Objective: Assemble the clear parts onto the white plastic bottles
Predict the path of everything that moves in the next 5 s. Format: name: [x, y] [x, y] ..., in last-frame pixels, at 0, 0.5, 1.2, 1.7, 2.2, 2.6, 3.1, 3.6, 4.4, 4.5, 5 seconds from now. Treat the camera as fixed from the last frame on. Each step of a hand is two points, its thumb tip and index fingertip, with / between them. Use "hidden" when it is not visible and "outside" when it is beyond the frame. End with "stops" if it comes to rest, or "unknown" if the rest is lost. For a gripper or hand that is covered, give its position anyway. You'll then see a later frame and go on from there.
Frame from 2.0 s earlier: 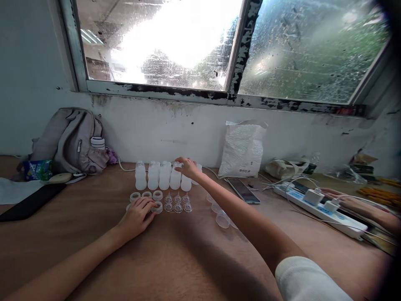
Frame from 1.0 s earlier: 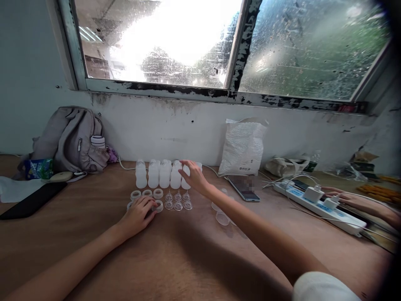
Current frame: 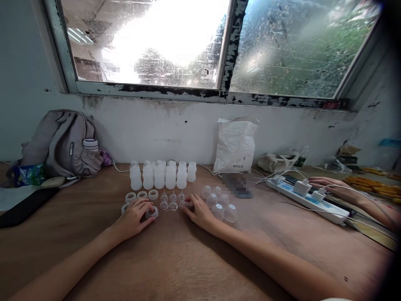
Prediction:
translucent screw ring: [152, 212] [151, 213] [175, 206] [178, 211] [177, 211] [176, 208] [181, 207] [182, 209] [182, 211] stops
left hand: [153, 217]/[153, 212] [153, 217]/[155, 206] [180, 210]/[175, 200] [182, 219]/[178, 203] [182, 218]/[179, 202] [179, 209]/[176, 204] [178, 206]/[178, 208] [177, 209]/[178, 209] [179, 210]/[182, 210] [179, 210]/[183, 211] [180, 211]/[186, 213]
right hand: [185, 207]/[185, 203] [190, 208]/[185, 202] [192, 205]/[190, 197] [188, 213]/[181, 207] [187, 218]/[176, 210] [184, 217]/[180, 209] [185, 205]/[183, 206] [185, 207]/[183, 209] [185, 208]/[183, 212] stops

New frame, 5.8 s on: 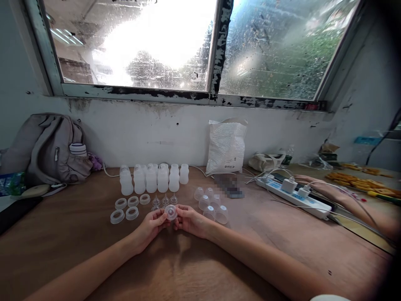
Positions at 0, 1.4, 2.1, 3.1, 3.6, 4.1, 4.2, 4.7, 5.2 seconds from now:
left hand: [169, 213]/[174, 213] [170, 215]/[174, 217] [171, 216]/[175, 215] [171, 216]/[177, 217] [170, 215]/[176, 216] [168, 212]/[173, 207] [168, 212]/[170, 205] [173, 218]/[172, 211] [171, 215]/[170, 211]

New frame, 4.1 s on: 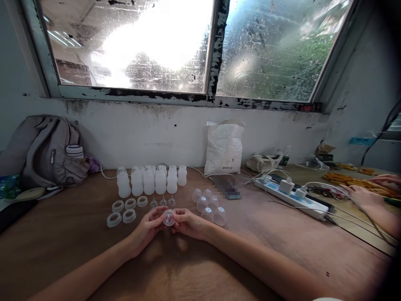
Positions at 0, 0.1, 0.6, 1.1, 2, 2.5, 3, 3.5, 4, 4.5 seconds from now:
white plastic bottle: [172, 181] [172, 181] [172, 181] [172, 181] [172, 181] [172, 181] [171, 180] [172, 187] [167, 221] [167, 225]
translucent screw ring: [169, 218] [170, 219] [172, 218] [170, 218] [167, 215] [163, 212] [162, 214] [159, 210] [167, 203] [168, 210]
clear silicone nipple: [169, 218] [169, 219] [167, 218] [165, 217] [163, 214] [158, 209] [157, 211] [154, 208] [166, 199] [169, 204]
left hand: [165, 216]/[170, 210] [165, 216]/[167, 208] [170, 221]/[169, 214] [168, 218]/[168, 214] [166, 215]/[164, 211] [160, 209]/[161, 209] [159, 209]/[162, 209] [155, 207]/[157, 207] [166, 199]/[169, 199] [170, 210]/[171, 202]
right hand: [173, 217]/[173, 219] [174, 216]/[172, 218] [173, 217]/[173, 219] [171, 218]/[171, 218] [170, 218]/[169, 218] [174, 187]/[178, 180] [168, 188]/[175, 184] [170, 200]/[172, 189] [168, 236]/[169, 222] [168, 237]/[167, 221]

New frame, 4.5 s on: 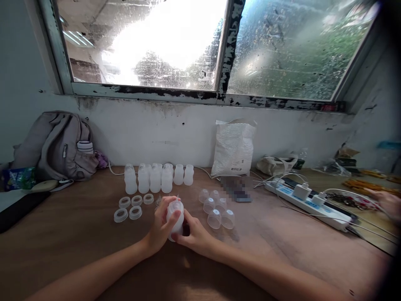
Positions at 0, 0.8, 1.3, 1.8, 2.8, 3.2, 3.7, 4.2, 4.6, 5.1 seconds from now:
white plastic bottle: [175, 224] [175, 225] [182, 227] [182, 227] [184, 228] [185, 227] [174, 224] [188, 247] [191, 268] [189, 259]
translucent screw ring: [176, 209] [176, 210] [182, 212] [183, 213] [183, 213] [186, 213] [174, 200] [191, 218] [196, 228] [195, 235]
clear silicone nipple: [177, 202] [176, 205] [182, 207] [184, 208] [184, 206] [187, 207] [174, 191] [195, 208] [198, 216] [198, 227]
left hand: [178, 209]/[179, 201] [180, 215]/[177, 203] [189, 242]/[192, 228] unknown
right hand: [175, 236]/[174, 220] [188, 221]/[177, 204] [182, 225]/[183, 208] [182, 232]/[174, 206] [194, 213]/[192, 213] [183, 225]/[182, 207] [192, 205]/[186, 204] [183, 225]/[172, 213] [191, 238]/[170, 216] [185, 245]/[174, 212]

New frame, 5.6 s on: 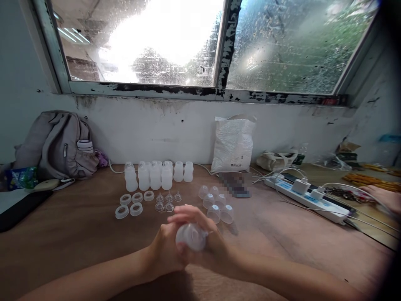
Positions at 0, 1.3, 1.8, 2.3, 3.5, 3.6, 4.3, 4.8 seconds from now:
white plastic bottle: [184, 240] [173, 225] [176, 228] [173, 234] [174, 227] [174, 231] [176, 225] [184, 171]
translucent screw ring: [195, 237] [190, 207] [194, 214] [193, 223] [175, 212] [175, 217] [177, 211] [187, 162]
clear silicone nipple: [199, 237] [196, 202] [201, 209] [201, 220] [176, 206] [175, 212] [178, 204] [188, 157]
clear dome cap: [214, 213] [198, 202] [202, 208] [203, 220] [173, 207] [172, 213] [178, 205] [188, 157]
left hand: [191, 247]/[194, 229] [181, 221]/[185, 219] [184, 226]/[183, 219] [183, 234]/[179, 225] [186, 243]/[184, 230] [186, 244]/[185, 227] [184, 251]/[188, 222] [166, 235]/[171, 220]
right hand: [179, 246]/[176, 213] [202, 205]/[195, 195] [206, 215]/[198, 201] [206, 229]/[204, 218] [178, 218]/[165, 207] [170, 222]/[158, 212] [178, 242]/[172, 213] [183, 177]/[186, 168]

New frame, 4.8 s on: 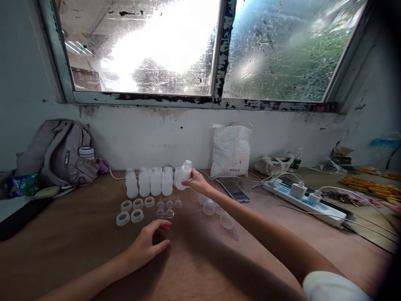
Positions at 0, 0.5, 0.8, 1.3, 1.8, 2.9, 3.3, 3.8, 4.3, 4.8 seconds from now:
white plastic bottle: [184, 177] [178, 184] stops
translucent screw ring: [187, 168] [178, 174] stops
clear silicone nipple: [188, 164] [178, 169] stops
clear dome cap: [188, 164] [178, 169] stops
translucent screw ring: [137, 215] [137, 215] [137, 215] [137, 215] [169, 218] [174, 217] [175, 216] [176, 218] stops
clear silicone nipple: [170, 212] [170, 212] [170, 212] [170, 212] [178, 209] [174, 215] [175, 215] [172, 216] [176, 218] [175, 220]
left hand: [168, 242]/[172, 226] [166, 244]/[172, 238] [165, 245]/[172, 239] [139, 218]/[141, 210] [172, 224]/[173, 210] [178, 224]/[177, 209] [178, 223]/[175, 214] [174, 213]/[175, 216] [175, 217]/[175, 213] [175, 220]/[174, 220]
right hand: [183, 183]/[185, 174] [178, 189]/[180, 181] [178, 189]/[179, 179] [174, 215]/[172, 210] [180, 211]/[183, 206] [181, 221]/[177, 207] [180, 220]/[178, 209] [177, 218]/[176, 212] [177, 216]/[181, 216] [178, 221]/[179, 217]

